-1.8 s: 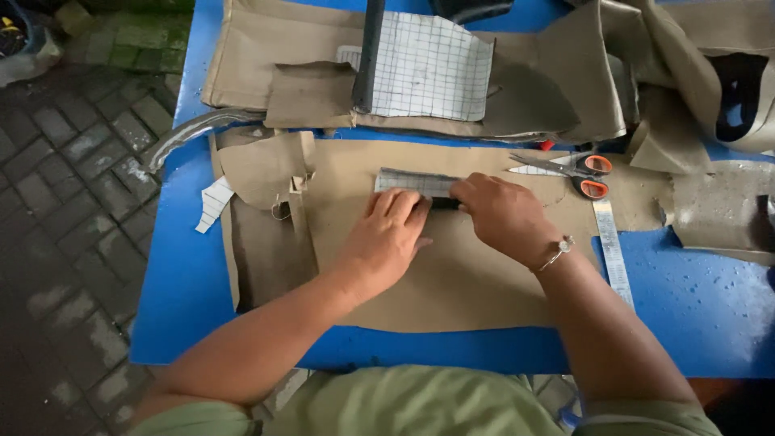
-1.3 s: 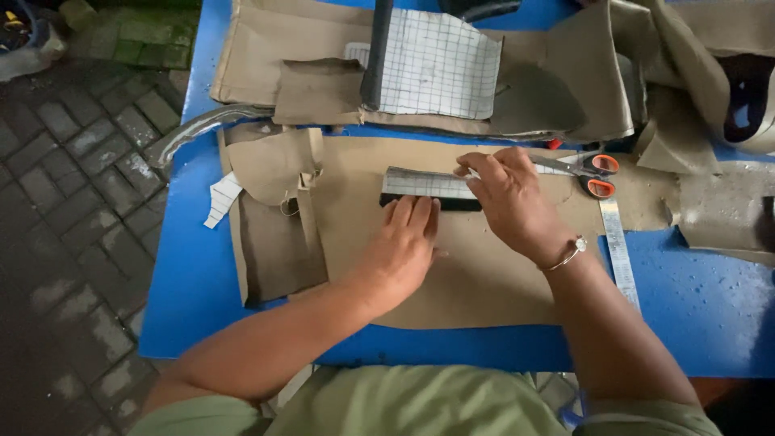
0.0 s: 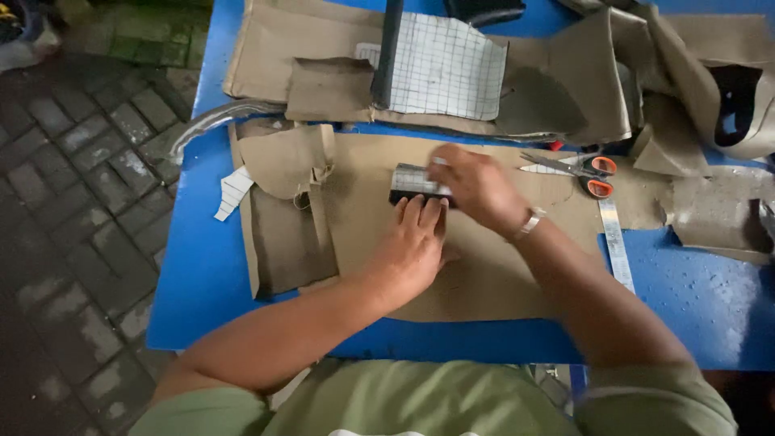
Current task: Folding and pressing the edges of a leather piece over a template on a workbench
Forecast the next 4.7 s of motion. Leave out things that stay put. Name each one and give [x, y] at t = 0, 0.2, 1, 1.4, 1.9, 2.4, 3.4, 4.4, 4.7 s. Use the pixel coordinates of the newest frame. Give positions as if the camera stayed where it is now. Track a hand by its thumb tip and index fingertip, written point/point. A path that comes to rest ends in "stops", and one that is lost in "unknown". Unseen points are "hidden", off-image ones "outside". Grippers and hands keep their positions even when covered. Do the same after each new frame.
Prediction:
black leather strip with white grid backing: [417, 184] [397, 189] [441, 184] [412, 178] [438, 182] [421, 177] [403, 174] [451, 175] [454, 184]
small white glue tube: [441, 165] [396, 169] [482, 166] [433, 160] [473, 163] [433, 152] [413, 153] [481, 161] [500, 163]
left hand: [441, 259]/[442, 208] [437, 260]/[433, 219] [451, 241]/[446, 193] [450, 242]/[441, 195] [446, 246]/[442, 194] [442, 248]/[442, 195] [440, 243]/[436, 194] [411, 199]/[430, 170] [430, 181]/[432, 171]
right hand: [428, 164]/[426, 152] [384, 166]/[378, 158] [475, 161]/[473, 153] [422, 156]/[420, 143] [466, 154]/[460, 150] [430, 160]/[440, 152] [401, 149]/[396, 135] [473, 190]/[474, 164] [489, 175]/[487, 161]

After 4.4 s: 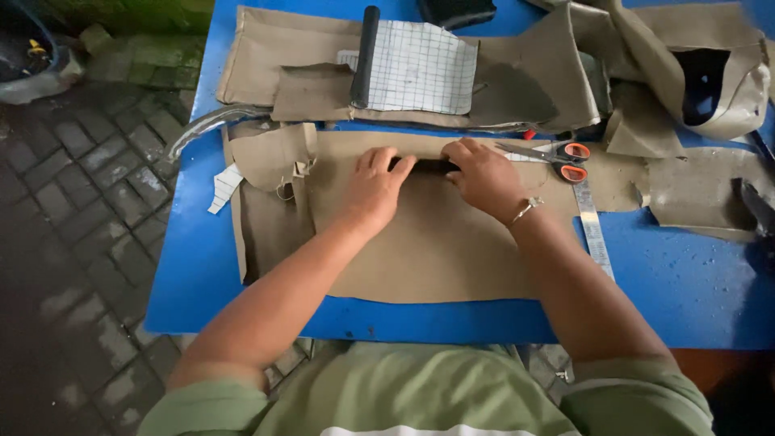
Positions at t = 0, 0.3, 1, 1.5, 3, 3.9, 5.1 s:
black leather strip with white grid backing: [427, 166] [428, 172] [424, 194] [411, 124] [415, 154] [420, 151] [420, 144]
small white glue tube: [451, 149] [470, 151] [439, 163] [464, 130] [423, 109] [445, 158] [408, 191]
left hand: [392, 191]/[408, 162] [403, 169]/[406, 161] [420, 208]/[422, 193] [413, 169]/[415, 172] [404, 206]/[400, 209] [405, 214]/[402, 172] [381, 201]/[388, 190]
right hand: [449, 179]/[448, 154] [460, 162]/[458, 150] [427, 179]/[430, 155] [447, 141]/[473, 115] [417, 118]/[417, 93] [433, 160]/[441, 155] [391, 193]/[393, 193]

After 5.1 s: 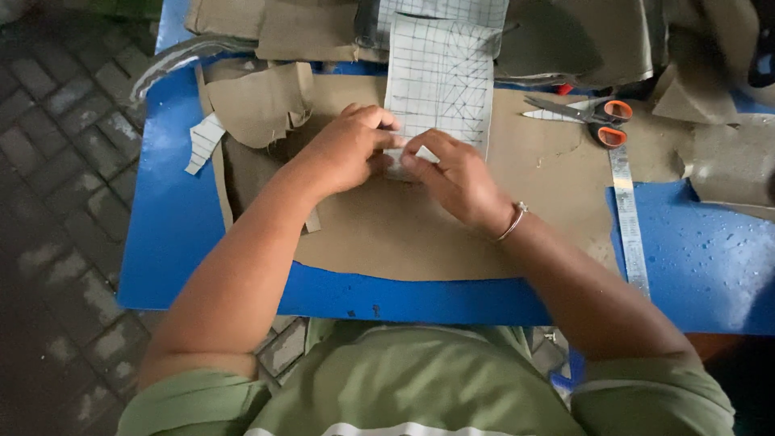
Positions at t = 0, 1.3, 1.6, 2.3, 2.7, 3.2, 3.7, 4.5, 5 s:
small white glue tube: [425, 154] [448, 158] [459, 155] [422, 161] [444, 163] [474, 158] [450, 160] [472, 158] [432, 152]
right hand: [405, 155]/[407, 155] [439, 162]/[441, 160] [450, 156]/[456, 158] [405, 157]/[408, 159] [433, 162]/[434, 157] [467, 159]/[475, 164] [437, 165]/[436, 161] [468, 158]/[476, 163] [437, 139]/[434, 139]

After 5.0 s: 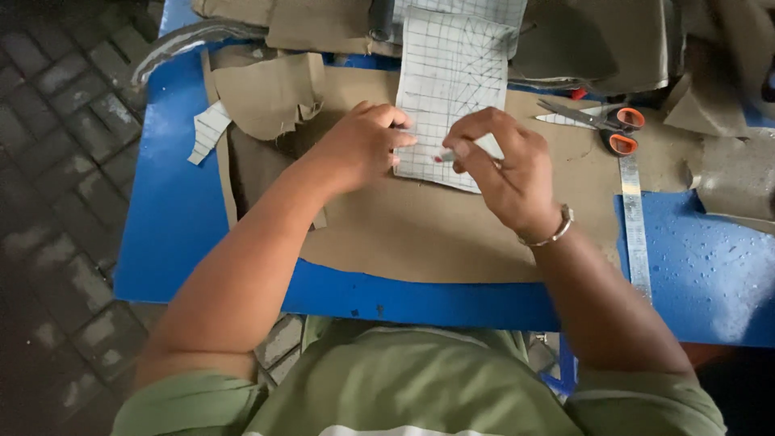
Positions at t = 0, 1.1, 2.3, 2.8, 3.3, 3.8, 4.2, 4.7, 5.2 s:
small white glue tube: [449, 154] [474, 164] [472, 160] [451, 174] [468, 165] [457, 161] [458, 163] [494, 156] [477, 174]
left hand: [392, 160]/[404, 147] [393, 170]/[409, 149] [391, 169]/[408, 145] [391, 172]/[407, 150] [385, 170]/[402, 149] [393, 169]/[404, 150] [393, 170]/[406, 149] [397, 170]/[409, 151] [430, 184]/[422, 176]
right hand: [455, 141]/[452, 141] [458, 172]/[463, 165] [460, 162]/[477, 166] [440, 177]/[443, 167] [460, 164]/[472, 169] [440, 165]/[439, 161] [444, 167]/[443, 158] [489, 155]/[513, 167] [470, 180]/[480, 174]

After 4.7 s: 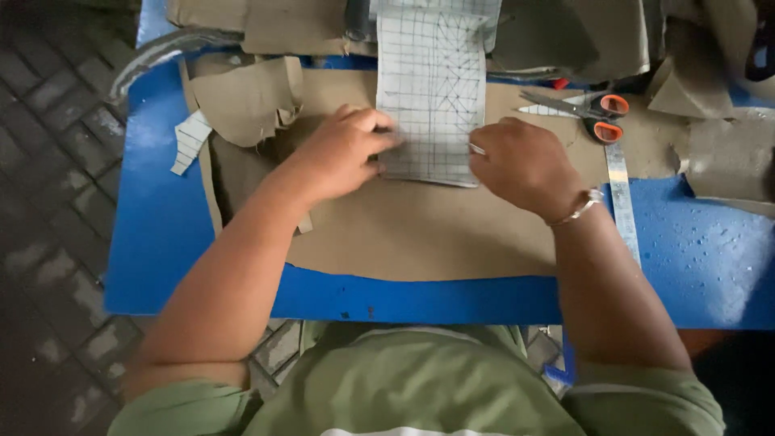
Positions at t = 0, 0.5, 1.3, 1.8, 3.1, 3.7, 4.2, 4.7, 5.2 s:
small white glue tube: [477, 150] [460, 168] [457, 175] [463, 167] [456, 171] [456, 174] [453, 180] [452, 178] [460, 171]
left hand: [381, 169]/[392, 150] [415, 181]/[407, 173] [402, 169]/[404, 176] [404, 170]/[402, 162] [396, 159]/[405, 158] [401, 172]/[394, 165] [404, 174]/[398, 175] [407, 170]/[403, 177] [401, 158]/[410, 160]
right hand: [471, 149]/[496, 160] [454, 175]/[464, 169] [459, 178]/[464, 170] [461, 174]/[469, 172] [463, 170]/[458, 167] [465, 172]/[461, 169] [455, 179]/[457, 176] [454, 178]/[458, 178] [453, 173]/[452, 167]

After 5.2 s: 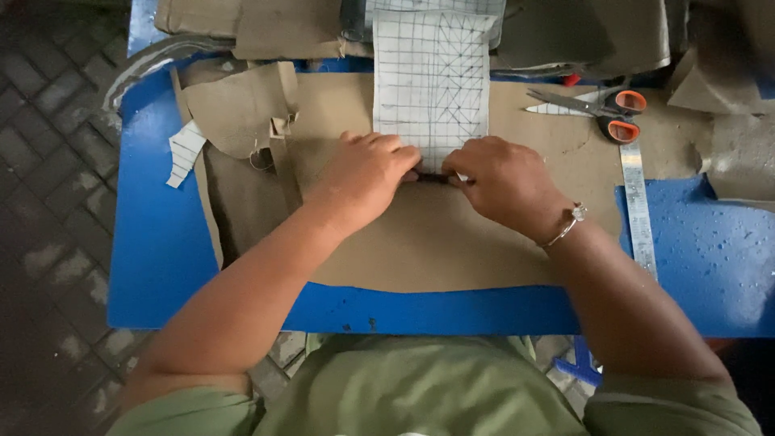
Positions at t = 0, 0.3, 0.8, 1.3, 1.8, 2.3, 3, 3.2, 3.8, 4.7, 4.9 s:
left hand: [400, 165]/[410, 165] [396, 165]/[401, 173] [393, 168]/[399, 168] [395, 167]/[394, 172] [387, 175]/[385, 184] [395, 168]/[401, 166] [396, 172]/[394, 180] [386, 174]/[389, 189] [387, 164]/[396, 168] [383, 174]/[392, 181] [381, 174]/[394, 171]
right hand: [455, 179]/[454, 173] [453, 176]/[456, 174] [452, 177]/[456, 170] [460, 173]/[454, 170] [468, 175]/[467, 179] [472, 171]/[465, 177] [472, 174]/[470, 176] [470, 183]/[467, 180] [472, 166]/[467, 174] [466, 171]/[459, 178] [470, 172]/[461, 174]

